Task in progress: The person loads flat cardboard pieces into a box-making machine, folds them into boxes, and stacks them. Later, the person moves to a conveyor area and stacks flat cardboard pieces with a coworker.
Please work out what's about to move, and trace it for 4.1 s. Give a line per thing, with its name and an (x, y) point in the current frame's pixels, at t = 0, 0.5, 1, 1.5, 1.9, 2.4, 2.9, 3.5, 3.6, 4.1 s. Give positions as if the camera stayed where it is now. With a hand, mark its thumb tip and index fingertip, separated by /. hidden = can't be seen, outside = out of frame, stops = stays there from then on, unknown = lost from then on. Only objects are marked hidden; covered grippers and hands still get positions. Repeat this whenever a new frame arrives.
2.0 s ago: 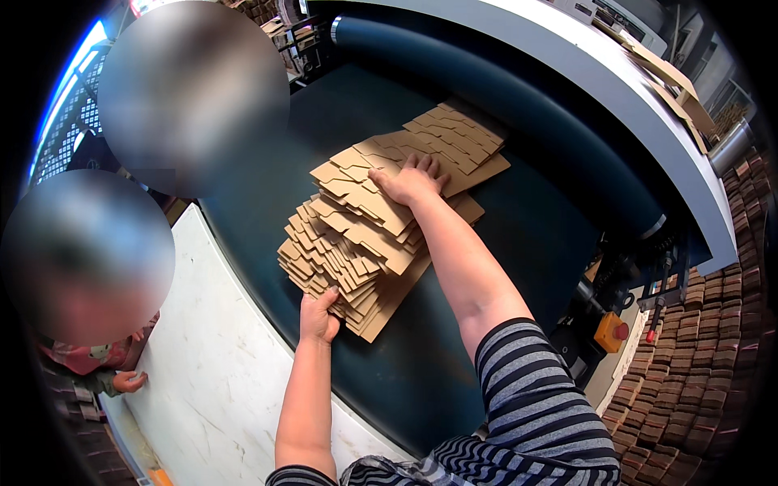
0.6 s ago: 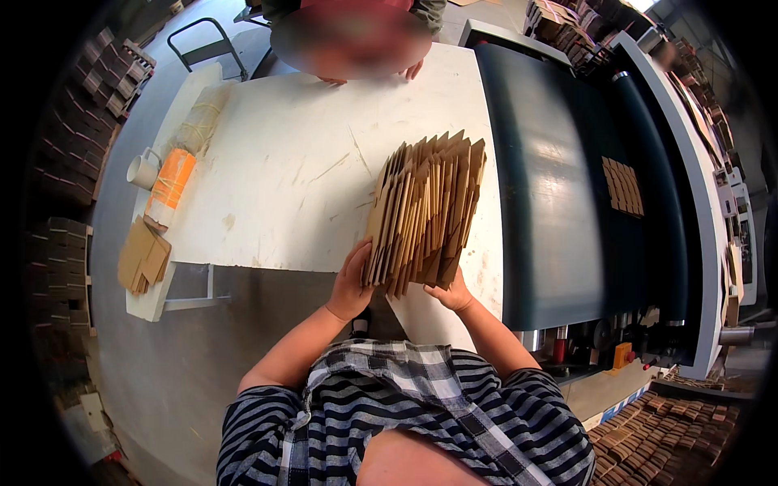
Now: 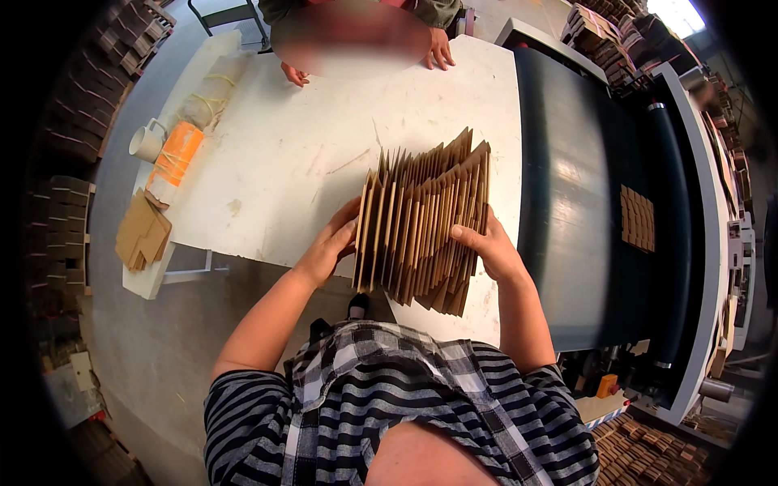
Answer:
stack of flat brown cardboard pieces: (423, 222) (454, 187) (435, 190) (421, 192) (421, 189) (416, 189) (373, 192) (381, 197) (379, 203) (367, 185)
left hand: (360, 231)/(372, 207) (395, 254)/(387, 180) (388, 247)/(387, 187) (412, 222)/(387, 179) (412, 225)/(382, 177) (410, 223)/(379, 178) (364, 213)/(354, 177) (359, 228)/(356, 185) (356, 225)/(353, 186) (347, 228)/(346, 196)
right hand: (456, 230)/(466, 189) (468, 255)/(466, 202) (450, 278)/(470, 215) (456, 232)/(460, 219) (443, 239)/(457, 212) (434, 234)/(445, 212) (391, 232)/(423, 201) (373, 234)/(396, 206) (376, 238)/(396, 208) (359, 256)/(392, 195)

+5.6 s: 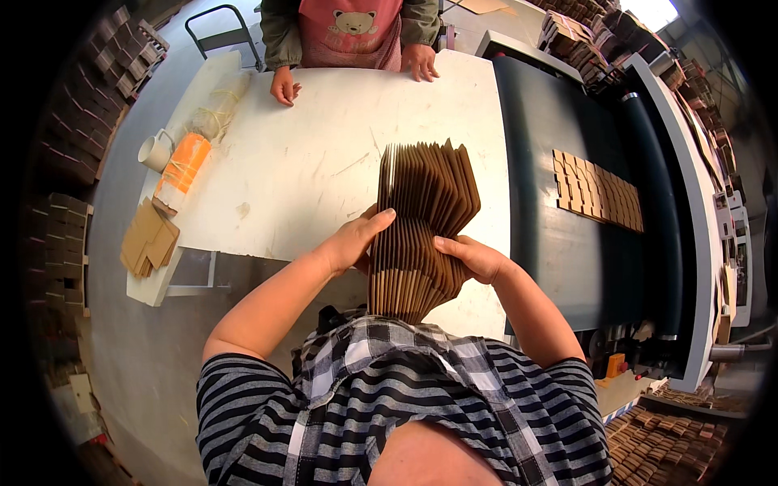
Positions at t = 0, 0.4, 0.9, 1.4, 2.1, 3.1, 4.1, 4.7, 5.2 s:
stack of flat brown cardboard pieces: (419, 227) (432, 210) (408, 192) (404, 193) (420, 165) (369, 183) (369, 176) (372, 159) (390, 176)
left hand: (391, 202)/(403, 218) (374, 140)/(400, 185) (373, 136)/(380, 168) (386, 175)/(388, 182) (394, 245)/(372, 184) (366, 230)/(376, 214) (359, 215)/(346, 181) (362, 225)/(346, 199) (362, 216)/(345, 186)
right hand: (435, 233)/(426, 252) (462, 170)/(430, 198) (441, 134)/(417, 179) (426, 170)/(424, 195) (414, 244)/(417, 210) (380, 226)/(423, 189) (265, 133)/(269, 128) (269, 157)/(280, 154) (286, 156)/(292, 150)

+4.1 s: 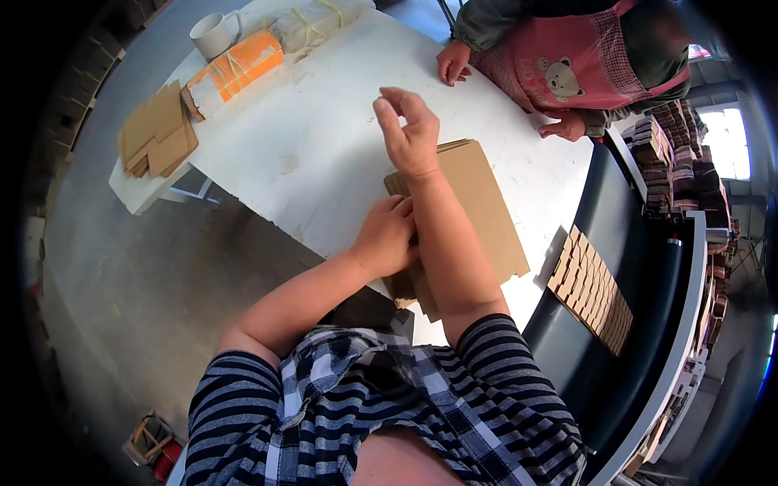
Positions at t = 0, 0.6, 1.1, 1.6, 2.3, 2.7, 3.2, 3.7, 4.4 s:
stack of flat brown cardboard pieces: (464, 225) (453, 228) (460, 217) (450, 208) (459, 177) (457, 205) (494, 179) (455, 128) (380, 24)
left hand: (424, 247)/(429, 205) (424, 261)/(418, 221) (424, 247)/(422, 205) (373, 215)/(363, 213) (451, 217)/(449, 181) (487, 211)/(473, 189) (529, 194)/(512, 156) (510, 121)/(494, 121) (526, 244)/(516, 233)
right hand: (382, 106)/(386, 100) (362, 129)/(370, 127) (398, 156)/(403, 147) (418, 286)/(455, 249) (490, 243)/(514, 222) (516, 250)/(509, 229) (545, 199)/(521, 193) (535, 148)/(527, 160) (470, 393)/(472, 385)

